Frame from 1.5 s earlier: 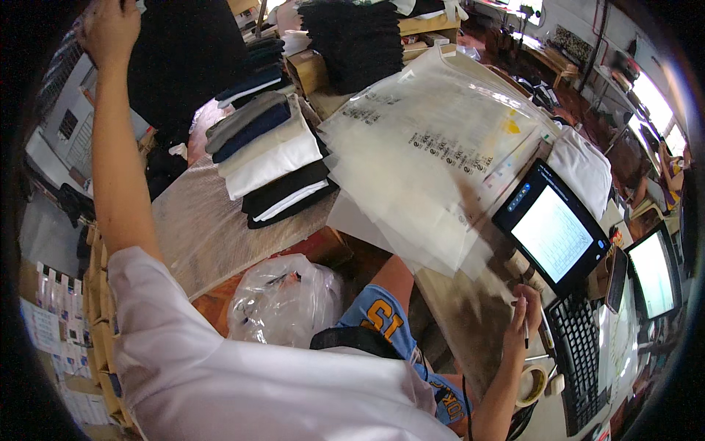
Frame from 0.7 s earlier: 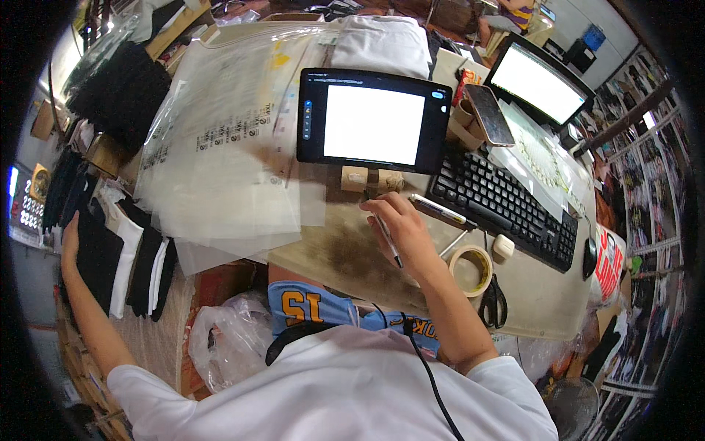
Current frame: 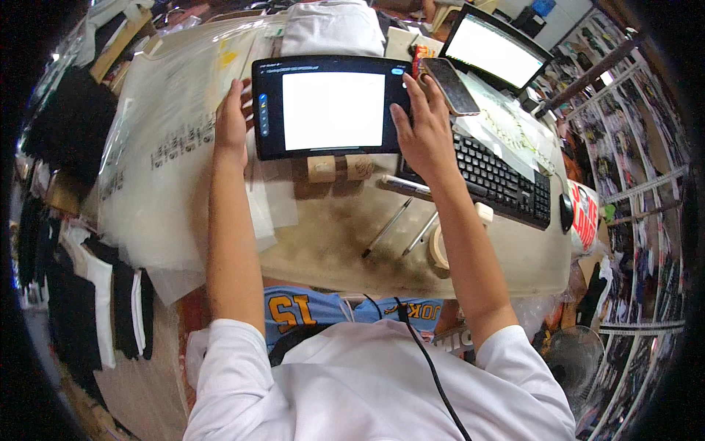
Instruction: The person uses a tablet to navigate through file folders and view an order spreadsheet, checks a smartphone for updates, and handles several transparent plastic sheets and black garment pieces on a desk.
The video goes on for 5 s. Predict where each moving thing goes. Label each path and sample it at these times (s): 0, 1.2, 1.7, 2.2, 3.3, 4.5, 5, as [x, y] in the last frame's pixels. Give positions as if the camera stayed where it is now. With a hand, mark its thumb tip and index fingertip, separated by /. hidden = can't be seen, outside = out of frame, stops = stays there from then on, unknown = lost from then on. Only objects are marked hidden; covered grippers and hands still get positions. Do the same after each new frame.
left hand: [234, 81]/[250, 80] [247, 101]/[263, 115] [253, 102]/[263, 115] [253, 102]/[262, 117] [248, 102]/[254, 98] [336, 138]/[317, 108] [455, 299]/[486, 277]
right hand: [395, 111]/[407, 81] [385, 143]/[405, 104] [385, 148]/[403, 106] [372, 159]/[385, 112] [378, 152]/[375, 121] [411, 121]/[414, 105] [403, 123]/[406, 106]

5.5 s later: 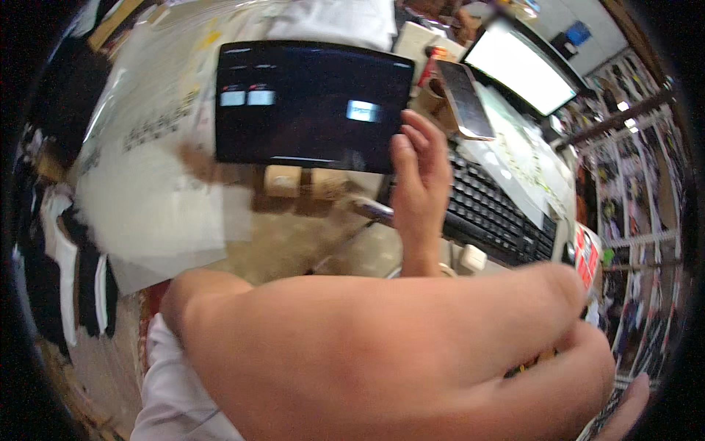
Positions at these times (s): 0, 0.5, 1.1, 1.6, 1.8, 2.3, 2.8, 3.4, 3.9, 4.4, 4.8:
black tablet: [312, 106] [297, 105] [294, 106] [294, 107] [294, 106] [294, 105] [297, 104] [293, 106] [287, 105] stops
bunch of translucent printed plastic sheets: [154, 132] [154, 132] [154, 132] [154, 132] [154, 132] [154, 132] [154, 132] [154, 132] [145, 151] [144, 141] [157, 139]
left hand: [401, 377]/[465, 370] [223, 102]/[218, 78] [236, 108]/[231, 83] [236, 112]/[232, 83] [239, 115]/[232, 83] [246, 129]/[229, 83] [251, 127]/[233, 86] [239, 120]/[229, 83] [223, 115]/[199, 80] [173, 80]/[177, 62] [234, 139]/[228, 104]
right hand: [399, 139]/[408, 115] [360, 156]/[386, 108] [359, 164]/[363, 122] [363, 165]/[364, 129] [361, 164]/[366, 124] [373, 160]/[380, 119] [454, 183]/[456, 153] [527, 303]/[523, 307] [534, 288]/[528, 289] [551, 318]/[542, 311] [434, 324]/[424, 314]

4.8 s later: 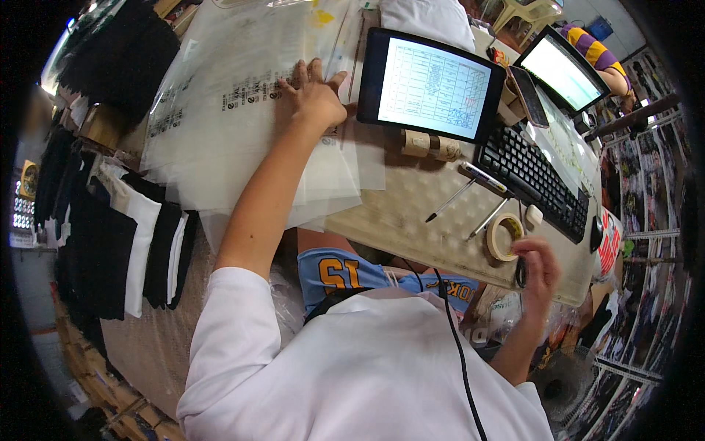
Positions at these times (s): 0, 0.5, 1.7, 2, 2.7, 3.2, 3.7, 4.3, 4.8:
bunch of translucent printed plastic sheets: [253, 99] [254, 91] [210, 127] [247, 69] [255, 96] [246, 91] [258, 84] [253, 82] [247, 81]
plastic sheet with yellow lettering: hidden hidden hidden [324, 116] [324, 116] [311, 107] [294, 101] hidden hidden
left hand: [346, 106]/[339, 76] [291, 61]/[299, 42] [275, 80]/[278, 68] [285, 60]/[277, 46] [294, 68]/[288, 55] [270, 61]/[266, 51] [274, 56]/[277, 51] [307, 73]/[294, 60] [262, 55]/[258, 42]
right hand: [527, 252]/[518, 247] [433, 266]/[402, 259] [408, 246]/[380, 238] [425, 260]/[398, 253] [370, 214]/[364, 190] [302, 188]/[311, 149] [287, 179]/[273, 145] [275, 171]/[268, 143] [298, 137]/[318, 106]

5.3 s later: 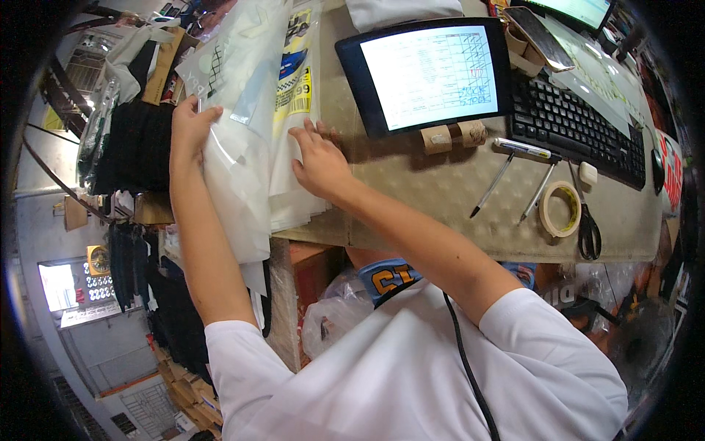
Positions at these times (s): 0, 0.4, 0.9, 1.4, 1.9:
bunch of translucent printed plastic sheets: [237, 121] [232, 127] [225, 131] [218, 125] [217, 120]
plastic sheet with blue car print: [295, 99] [295, 99] [292, 100] [291, 91] [285, 86]
left hand: [220, 109]/[217, 98] [215, 114]/[211, 104] [202, 123]/[198, 110] [205, 124]/[203, 113] [201, 128]/[197, 116]
right hand: [293, 162]/[296, 132] [302, 146]/[313, 124] [307, 153]/[300, 126] [297, 68]/[313, 63] [289, 62]/[296, 67]

